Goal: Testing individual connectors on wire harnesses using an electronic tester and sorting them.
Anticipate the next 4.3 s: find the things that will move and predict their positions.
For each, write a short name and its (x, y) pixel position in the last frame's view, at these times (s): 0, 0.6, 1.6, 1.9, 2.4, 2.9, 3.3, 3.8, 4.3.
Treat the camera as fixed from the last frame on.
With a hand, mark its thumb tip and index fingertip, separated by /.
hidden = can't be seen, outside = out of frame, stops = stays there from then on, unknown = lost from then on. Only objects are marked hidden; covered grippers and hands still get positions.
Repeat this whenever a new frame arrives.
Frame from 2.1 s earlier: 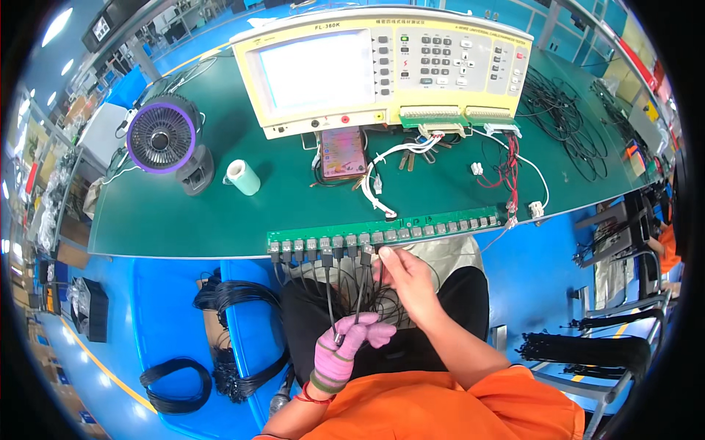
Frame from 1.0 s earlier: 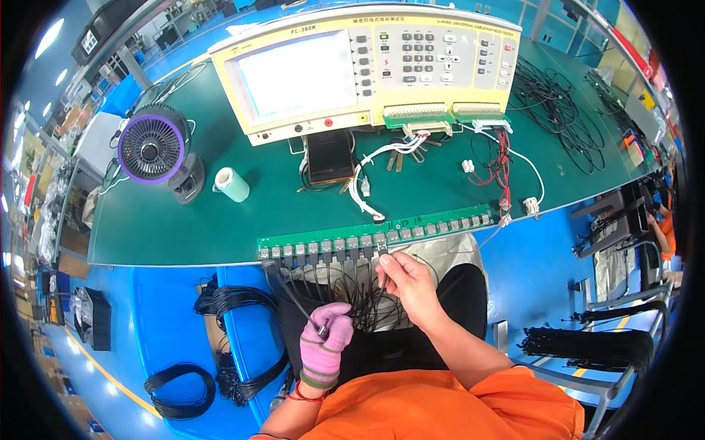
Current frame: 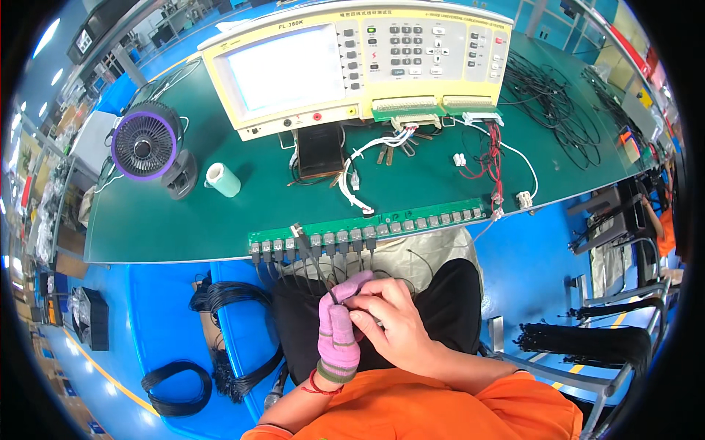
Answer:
bunch of black USB cables: (334, 295) (360, 290) (364, 290) (363, 291) (369, 290) (374, 285) (372, 285) (369, 285) (342, 270)
left hand: (339, 310)/(354, 284) (354, 311)/(358, 282) (345, 300)/(360, 293) (344, 296)/(367, 297) (374, 295)/(385, 294) (403, 319)/(403, 303) (408, 331)/(410, 318) (402, 337)/(403, 323) (439, 333)/(446, 323)
right hand: (352, 319)/(357, 303) (359, 327)/(357, 305) (388, 251)/(384, 262) (386, 246)/(380, 258) (394, 262)/(399, 265) (397, 249)/(395, 266) (399, 244)/(395, 263) (391, 241)/(387, 261) (559, 288)/(568, 272)

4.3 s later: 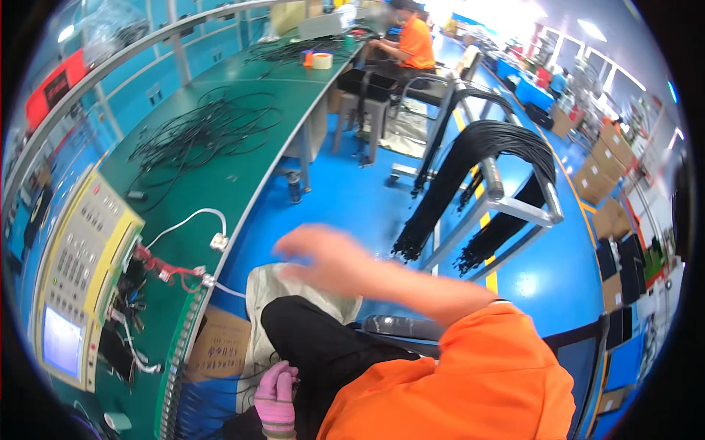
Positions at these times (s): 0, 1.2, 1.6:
bundle of long black USB cables: hidden (499, 134) (462, 179)
left hand: (286, 377)/(284, 366) (456, 121)/(485, 127) (344, 185)/(360, 187)
right hand: (286, 272)/(285, 249) (526, 136)/(522, 126) (572, 139)/(571, 139)

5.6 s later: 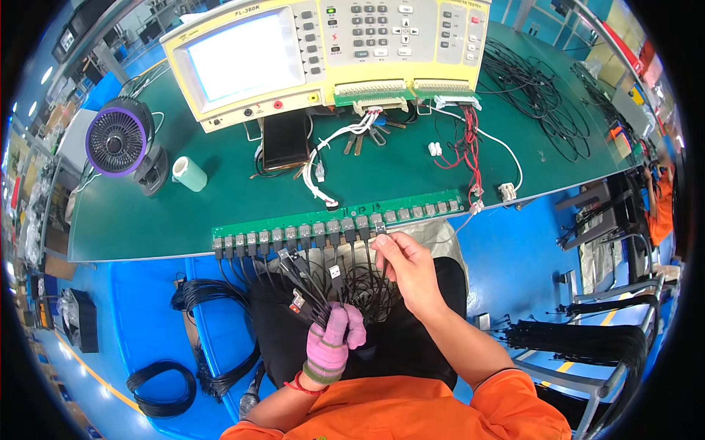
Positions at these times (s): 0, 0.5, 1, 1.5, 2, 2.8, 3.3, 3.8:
bundle of long black USB cables: (328, 302) (331, 300) (334, 290) (341, 289) (350, 293) (366, 289) (376, 294) (377, 300)
left hand: (337, 306)/(358, 323) (340, 303)/(362, 318) (356, 296)/(368, 288) (345, 291)/(363, 296) (359, 297)/(378, 305) (372, 295)/(389, 301) (388, 294)/(400, 301) (393, 304)/(408, 312)
right hand: (381, 239)/(373, 251) (382, 231)/(373, 244) (394, 257)/(389, 263) (393, 239)/(390, 248) (397, 234)/(392, 242) (403, 237)/(398, 255) (396, 278)/(395, 282) (418, 233)/(412, 245)

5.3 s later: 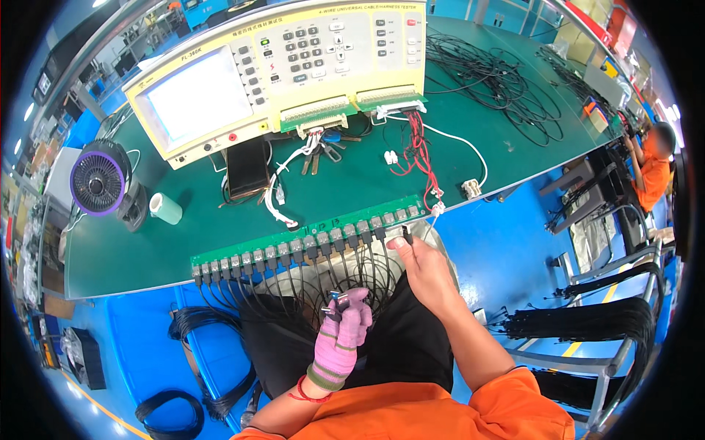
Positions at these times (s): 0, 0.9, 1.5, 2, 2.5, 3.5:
bundle of long black USB cables: (347, 301) (350, 298) (374, 299) (366, 297) (362, 296) (373, 302)
left hand: (352, 307)/(364, 296) (352, 300)/(373, 301) (391, 296)/(405, 313) (381, 298)/(396, 294) (371, 296)/(394, 305) (393, 298)/(402, 281)
right hand: (400, 241)/(400, 248) (396, 225)/(390, 253) (411, 298)/(392, 284) (408, 237)/(406, 248) (410, 232)/(408, 247) (447, 251)/(432, 258)

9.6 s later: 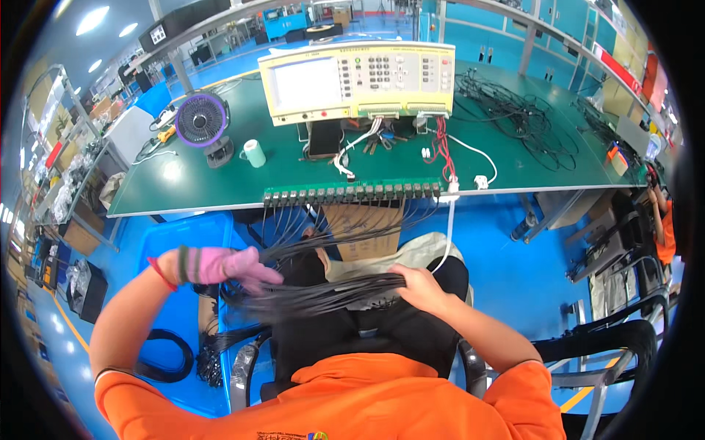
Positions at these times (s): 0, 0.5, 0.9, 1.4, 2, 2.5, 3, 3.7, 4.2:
bundle of long black USB cables: (319, 295) (327, 277) (316, 298) (349, 317) (355, 331) (350, 332) (387, 297) (368, 314) (369, 317)
left hand: (269, 267)/(278, 284) (277, 259)/(275, 261) (245, 307)/(236, 304) (354, 318)/(346, 322) (331, 345)/(338, 342) (274, 368)/(267, 356) (384, 299)/(394, 291) (373, 321)/(378, 324) (367, 318)/(378, 319)
right hand: (391, 288)/(386, 275) (376, 289)/(378, 278) (402, 279)/(393, 264) (376, 310)/(364, 294) (397, 312)/(390, 320) (392, 279)/(389, 282) (390, 270)/(387, 264) (375, 300)/(391, 284) (377, 308)/(381, 307)

